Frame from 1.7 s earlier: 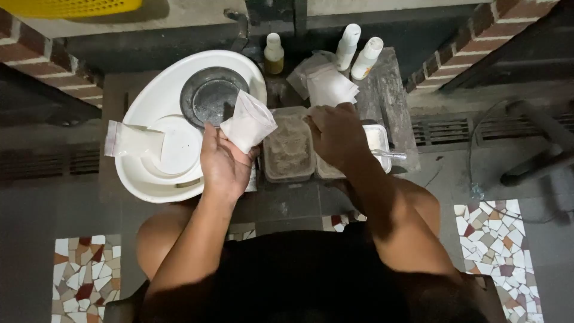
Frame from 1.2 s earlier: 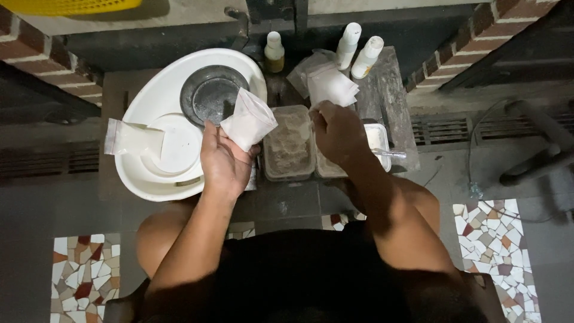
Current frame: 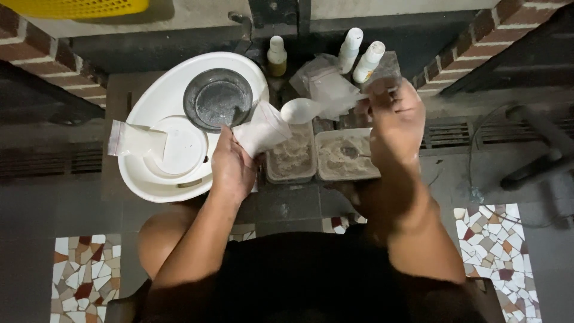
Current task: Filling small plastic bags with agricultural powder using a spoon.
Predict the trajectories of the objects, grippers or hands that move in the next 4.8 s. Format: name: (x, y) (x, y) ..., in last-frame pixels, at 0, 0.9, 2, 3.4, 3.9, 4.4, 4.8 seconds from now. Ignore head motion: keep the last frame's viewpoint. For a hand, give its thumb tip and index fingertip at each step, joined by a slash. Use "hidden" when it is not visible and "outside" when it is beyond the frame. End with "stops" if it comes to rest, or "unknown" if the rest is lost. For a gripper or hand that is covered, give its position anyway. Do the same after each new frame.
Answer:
small zip bag of white powder: (261, 130) (247, 122) (248, 124) (263, 132) (255, 125) stops
white plastic spoon: (321, 105) (316, 108) (311, 117) (315, 110) (313, 107) (312, 119) (312, 117)
left hand: (224, 124)/(253, 117) (209, 126)/(239, 119) (208, 122)/(234, 128) (226, 120)/(255, 116) (217, 125)/(245, 120) (207, 121)/(236, 124) (210, 123)/(240, 124)
right hand: (377, 86)/(367, 95) (369, 94)/(355, 102) (313, 117)/(313, 115) (350, 93)/(344, 101) (363, 106)/(349, 107) (319, 110)/(321, 109) (315, 113)/(313, 115)

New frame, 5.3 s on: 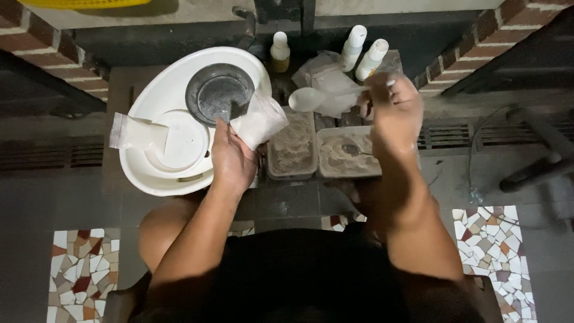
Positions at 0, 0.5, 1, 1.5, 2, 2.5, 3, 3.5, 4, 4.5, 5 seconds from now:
small zip bag of white powder: (259, 120) (267, 126) (249, 116) (246, 114) (247, 115) (249, 114) (253, 118) (266, 127) (268, 128) (265, 126) (272, 131)
white plastic spoon: (328, 96) (314, 104) (327, 99) (315, 121) (314, 117) (311, 118) (333, 100) (322, 104) (315, 113) (304, 126) hidden
left hand: (218, 118)/(244, 113) (225, 120)/(258, 114) (207, 119)/(237, 115) (203, 115)/(233, 116) (204, 117)/(234, 118) (205, 115)/(235, 118) (213, 117)/(239, 120) (227, 117)/(256, 113) (226, 120)/(259, 119) (230, 117)/(257, 115) (241, 117)/(266, 121)
right hand: (377, 78)/(366, 83) (351, 88)/(341, 94) (364, 91)/(353, 89) (320, 112)/(320, 113) (317, 112)/(317, 113) (313, 114)/(315, 118) (375, 84)/(364, 89) (373, 83)/(362, 94) (342, 115)/(333, 117) (310, 116)/(316, 120) (280, 145)/(290, 135)

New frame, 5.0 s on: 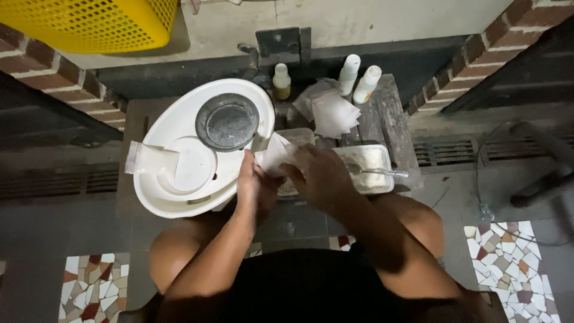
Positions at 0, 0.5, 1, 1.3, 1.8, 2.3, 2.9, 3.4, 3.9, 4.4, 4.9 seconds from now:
small zip bag of white powder: (275, 154) (288, 150) (290, 154) (293, 161) (273, 140) (274, 136) (281, 142) (281, 142) (283, 141) (283, 140) (279, 144)
left hand: (246, 143)/(270, 146) (256, 154)/(275, 159) (256, 151)/(280, 148) (287, 183)/(275, 143) (264, 163)/(262, 153) (277, 160)/(270, 140) (278, 165)/(276, 154) (281, 169)/(281, 164) (279, 167)/(282, 159) (281, 161)/(282, 148) (286, 168)/(281, 149)
right hand: (283, 167)/(293, 158) (292, 161)/(302, 166) (297, 155)/(297, 159) (303, 153)/(302, 156) (287, 161)/(290, 153) (284, 160)/(290, 157) (281, 170)/(288, 157) (284, 166)/(290, 157) (286, 162)/(289, 150) (289, 157)/(290, 141) (285, 162)/(291, 154)

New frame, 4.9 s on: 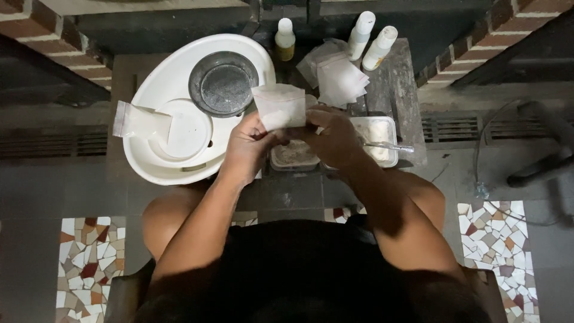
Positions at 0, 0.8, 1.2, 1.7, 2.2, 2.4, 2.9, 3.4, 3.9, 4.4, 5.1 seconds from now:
small zip bag of white powder: (280, 108) (292, 111) (291, 113) (276, 110) (265, 100) (264, 99) (260, 99) (262, 101) (265, 103) (263, 104) (271, 113)
white plastic spoon: hidden hidden hidden hidden (303, 109) (307, 105) (302, 107) (318, 101) (317, 101) (326, 96) (338, 90)
left hand: (286, 134)/(282, 113) (278, 121)/(275, 113) (268, 110)/(272, 108) (239, 112)/(243, 113) (230, 102)/(243, 95) (227, 102)/(241, 95) (223, 104)/(239, 94) (225, 103)/(243, 95) (216, 99)/(241, 96) (214, 102)/(243, 100) (224, 103)/(251, 100)
right hand: (286, 127)/(292, 119) (306, 113)/(312, 111) (311, 107)/(316, 107) (335, 86)/(329, 87) (305, 105)/(309, 102) (313, 101)/(314, 102) (307, 105)/(306, 99) (321, 97)/(323, 92) (319, 96)/(322, 94) (361, 82)/(344, 85) (386, 64)/(373, 77)

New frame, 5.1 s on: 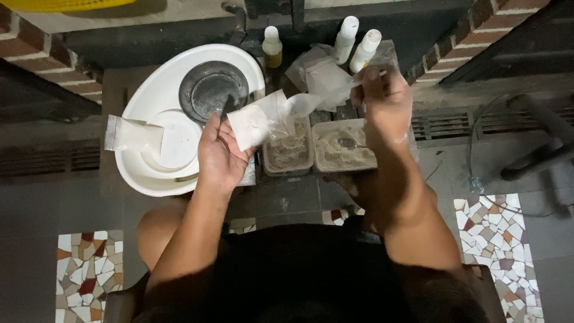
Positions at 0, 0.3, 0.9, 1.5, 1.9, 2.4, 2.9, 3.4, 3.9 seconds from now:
small zip bag of white powder: (261, 120) (265, 120) (267, 117) (248, 109) (247, 109) (248, 111) (252, 118) (257, 121) (274, 128)
white plastic spoon: (325, 96) (312, 103) (307, 97) (315, 97) (310, 105) (306, 109) (327, 93) (323, 96) (311, 108)
left hand: (214, 113)/(241, 108) (220, 115)/(244, 112) (220, 114)/(251, 108) (203, 114)/(236, 103) (203, 113)/(233, 102) (203, 115)/(232, 105) (207, 113)/(238, 105) (208, 114)/(240, 107) (230, 116)/(266, 116)
right hand: (369, 68)/(358, 82) (344, 84)/(336, 92) (347, 85)/(331, 90) (346, 88)/(344, 83) (320, 99)/(318, 99) (314, 99)/(313, 100) (371, 77)/(356, 78) (381, 70)/(363, 82) (337, 95)/(329, 98)

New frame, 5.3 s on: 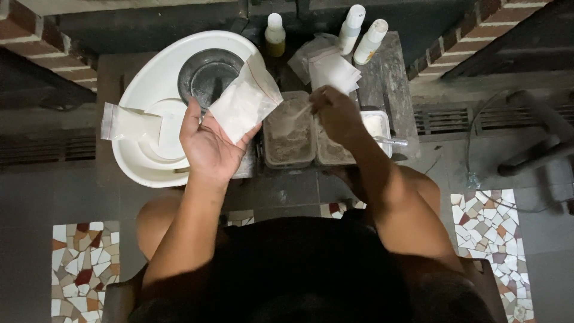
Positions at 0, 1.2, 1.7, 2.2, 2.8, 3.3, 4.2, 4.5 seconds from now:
small zip bag of white powder: (245, 100) (247, 100) (249, 102) (251, 102) (265, 114) (265, 115) (253, 107) (236, 100)
white plastic spoon: (300, 114) (308, 107) (309, 105) (317, 100) (336, 84) (321, 97) (338, 71) (304, 104)
left hand: (190, 99)/(231, 91) (191, 98)/(233, 90) (194, 99)/(236, 90) (198, 99)/(238, 90) (214, 101)/(253, 97) (214, 98)/(253, 98) (198, 100)/(240, 88) (175, 98)/(219, 89)
right hand: (322, 100)/(310, 100) (320, 94)/(314, 101) (322, 93)/(316, 97) (345, 78)/(331, 87) (394, 59)/(372, 72) (364, 70)/(347, 81) (393, 59)/(383, 62) (323, 90)/(316, 94)

